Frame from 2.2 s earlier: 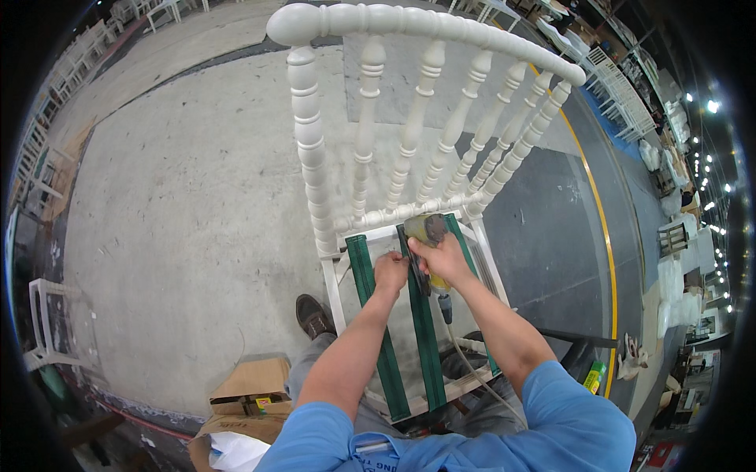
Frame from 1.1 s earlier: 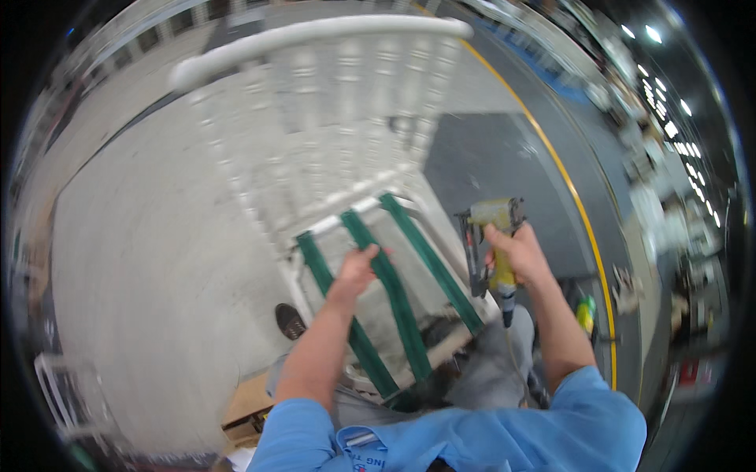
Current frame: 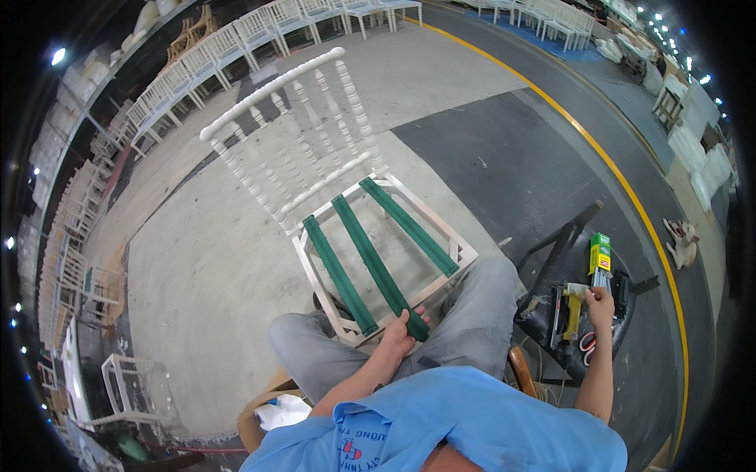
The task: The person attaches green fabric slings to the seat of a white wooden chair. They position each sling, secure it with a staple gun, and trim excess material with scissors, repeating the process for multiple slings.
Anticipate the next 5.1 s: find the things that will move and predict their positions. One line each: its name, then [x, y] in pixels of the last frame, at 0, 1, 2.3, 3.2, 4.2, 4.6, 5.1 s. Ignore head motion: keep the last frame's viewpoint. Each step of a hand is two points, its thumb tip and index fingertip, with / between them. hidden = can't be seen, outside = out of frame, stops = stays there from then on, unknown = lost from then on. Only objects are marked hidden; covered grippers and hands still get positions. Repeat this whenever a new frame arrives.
green fabric sling: [372, 260] [371, 251] [367, 238] [366, 248] [364, 236] [369, 235] [372, 233]
left hand: [403, 306]/[416, 306] [417, 315]/[419, 322] [407, 304]/[387, 307] [405, 314]/[391, 308] [400, 307]/[403, 313] [399, 304]/[401, 310] [407, 285]/[408, 292]
right hand: [585, 291]/[591, 290] [404, 311]/[412, 314] [411, 287]/[401, 290] [410, 317]/[407, 321] [381, 273]/[375, 282] [419, 321]/[427, 328] [572, 322]/[578, 320]

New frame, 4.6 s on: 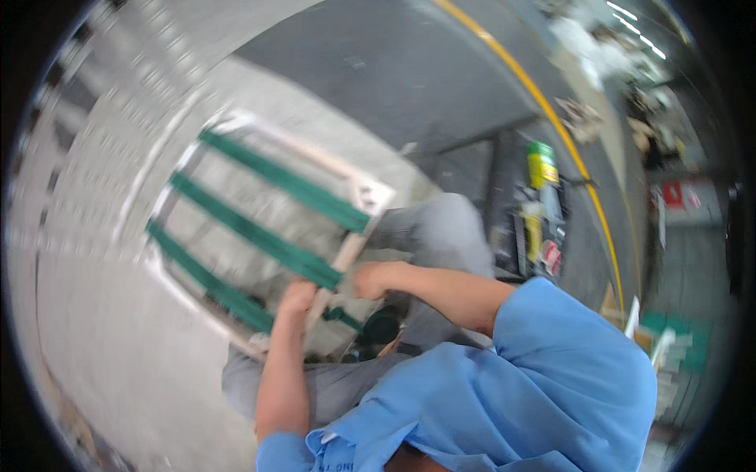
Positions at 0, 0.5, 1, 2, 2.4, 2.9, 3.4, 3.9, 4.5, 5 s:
yellow pneumatic staple gun: [528, 232] [529, 229] [506, 235] [373, 277] [371, 281] [463, 265] [462, 275] [382, 274] [363, 285] [359, 296]
green fabric sling: [253, 230] [259, 233] [244, 239] [234, 244] [236, 238] [254, 248] [272, 249] [233, 242] [223, 235] [225, 233]
left hand: [324, 282]/[328, 285] [326, 260]/[329, 265] [330, 257]/[337, 263] [334, 261]/[341, 267] [335, 260]/[343, 265] [347, 294]/[338, 283] [368, 284]/[365, 276] [300, 250]/[310, 244] stops
right hand: [359, 294]/[370, 295] [526, 233]/[530, 227] [487, 237]/[483, 215] [352, 286]/[357, 271] [352, 288]/[359, 275] [436, 257]/[434, 249] [431, 273]/[426, 263] [354, 269]/[361, 262] [346, 280]/[353, 265] [346, 284]/[354, 271]

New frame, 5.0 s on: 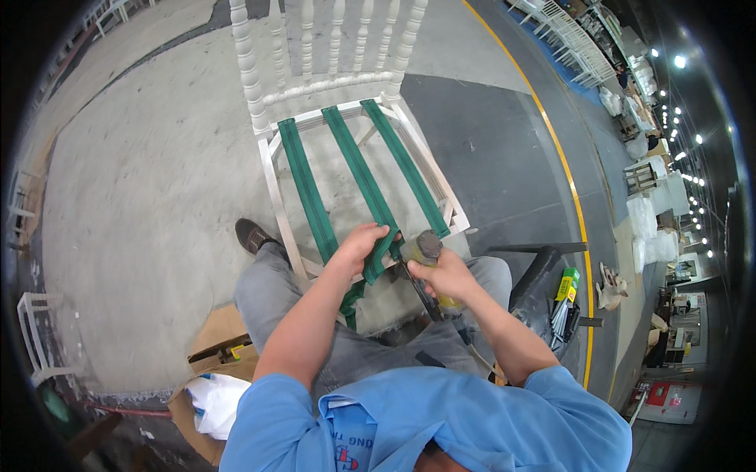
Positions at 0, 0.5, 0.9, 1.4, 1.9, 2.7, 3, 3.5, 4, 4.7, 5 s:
yellow pneumatic staple gun: [428, 268] [589, 315] [551, 332] stops
red and white scissors: [541, 361] [541, 361] [541, 361] [538, 359] [555, 287] [434, 246] [563, 293] [551, 351] stops
green fabric sling: [360, 169] [386, 190] [388, 194] [388, 194] [393, 189] [381, 193] stops
green fabric sling: hidden hidden hidden hidden hidden [384, 276] [377, 269] [383, 277] [455, 262] [462, 251] [424, 266]
left hand: [389, 226]/[396, 230] [394, 272]/[388, 254] [387, 276]/[378, 258] [397, 283]/[396, 286] [384, 240]/[391, 245] [378, 239]/[384, 239] [371, 268]/[367, 263] [378, 276]/[371, 270] [450, 284]/[450, 263] [382, 271]/[387, 274] [412, 291]/[419, 282]
right hand: [412, 264]/[417, 263] [568, 293]/[563, 295] [537, 313]/[530, 324] [533, 358]/[548, 355] [546, 299]/[557, 272] [439, 253]/[433, 240] [546, 289]/[559, 285] [549, 344]/[555, 345] [450, 293]/[444, 274] [552, 230]/[549, 222] [454, 254]/[427, 258]

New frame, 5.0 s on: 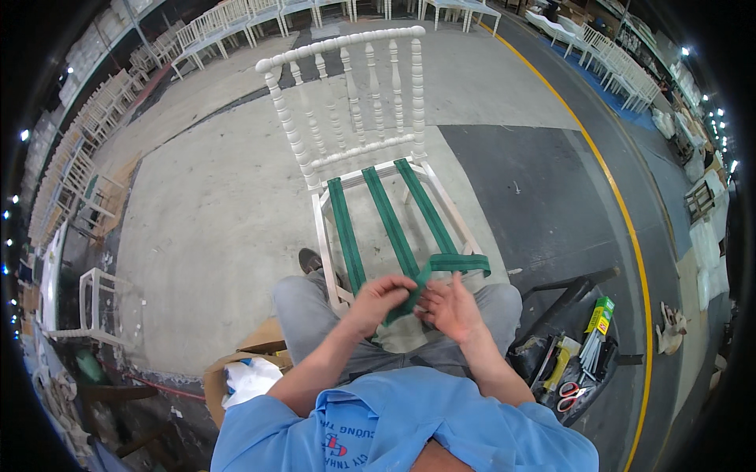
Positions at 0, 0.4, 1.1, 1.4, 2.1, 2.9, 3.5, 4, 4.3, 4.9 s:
yellow pneumatic staple gun: [558, 361] [558, 361] [558, 361] [558, 361] [558, 361] [558, 361] hidden hidden hidden [561, 343]
green fabric sling: [423, 278] [441, 278] [369, 307] [396, 309] [399, 274] [384, 272] [383, 251] [383, 249] [383, 249] [375, 261]
left hand: [404, 295]/[411, 287] [404, 342]/[410, 336] [354, 279]/[374, 280] [388, 286]/[406, 284] [382, 253]/[392, 250] [373, 260]/[370, 252] [361, 208]/[360, 206] [361, 210]/[356, 195] stops
right hand: [456, 273]/[433, 276] [449, 210]/[427, 217] [406, 310]/[401, 280] [411, 312]/[405, 294] [406, 284]/[409, 282] [387, 253]/[385, 245] [371, 200]/[372, 200] [362, 186]/[363, 187] [361, 181]/[364, 181] [554, 343]/[555, 347]

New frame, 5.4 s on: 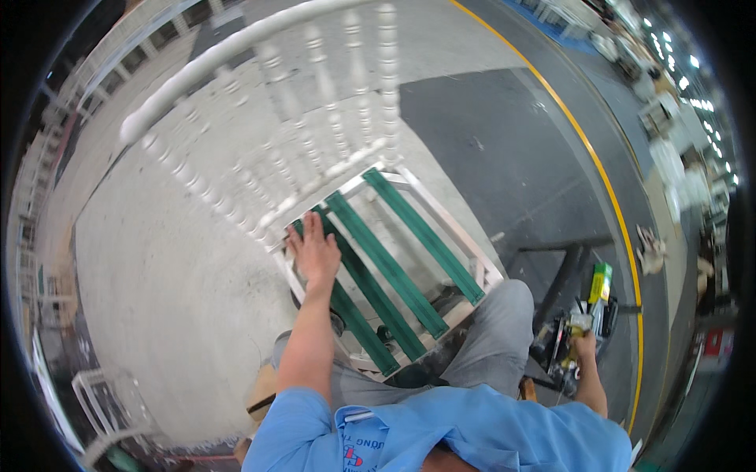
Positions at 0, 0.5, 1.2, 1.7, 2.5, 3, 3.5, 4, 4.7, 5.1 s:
yellow pneumatic staple gun: [575, 334] [459, 235] [343, 221] [342, 220] [332, 223] [335, 225] [358, 219] [523, 288] [524, 335] [500, 326]
left hand: [330, 235]/[313, 212] [333, 237]/[317, 212] [335, 238]/[318, 211] [331, 237]/[317, 228] [331, 235]/[322, 236] [331, 235]/[321, 235] [333, 231]/[321, 232] [454, 280]/[469, 286] [514, 351]/[523, 334] [477, 340]/[476, 306]
right hand: [570, 338]/[577, 325] [443, 231]/[440, 219] [323, 215]/[332, 217] [323, 215]/[332, 219] [315, 222]/[324, 223] [318, 220]/[328, 224] [344, 210]/[354, 213] [541, 254]/[511, 249] [526, 270]/[491, 280] [562, 319]/[559, 318]

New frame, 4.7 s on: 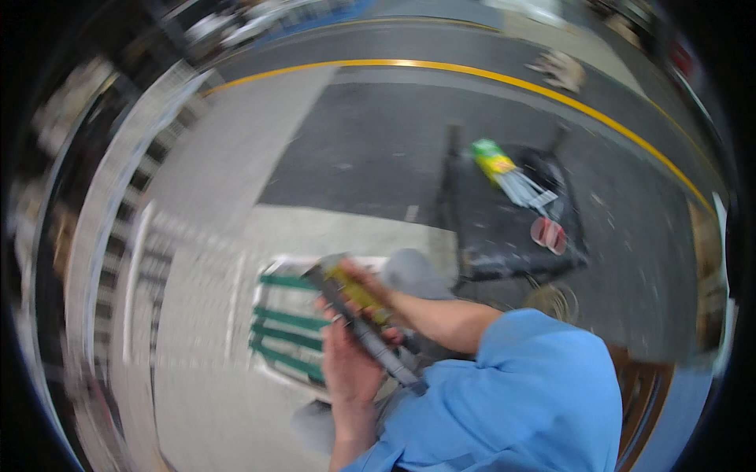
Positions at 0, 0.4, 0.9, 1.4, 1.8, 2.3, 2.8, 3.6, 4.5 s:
yellow pneumatic staple gun: [358, 307] [345, 314] [340, 330] [337, 328] [322, 335] [324, 335] [352, 320] [311, 328] [260, 317]
green fabric sling: [287, 337] [287, 337] [287, 337] [287, 337] [287, 337] [287, 337] [287, 337] [287, 337] [313, 331]
strip of metal staples: hidden [545, 198] [543, 190] [373, 247] [295, 339] [297, 343] hidden hidden hidden
left hand: [339, 329]/[354, 308] [339, 335]/[333, 311] [337, 348]/[330, 327] [351, 333]/[344, 319] [369, 333]/[340, 319] [373, 329]/[350, 316] [342, 336]/[360, 322] [320, 348]/[318, 337] [318, 332]/[326, 327]
right hand: [345, 257]/[318, 291] [473, 231]/[475, 232] [544, 204]/[539, 199] [395, 251]/[388, 235] [318, 328]/[309, 322] [314, 322]/[305, 316] [345, 291]/[349, 314] [309, 319]/[316, 325] [248, 324]/[260, 320]

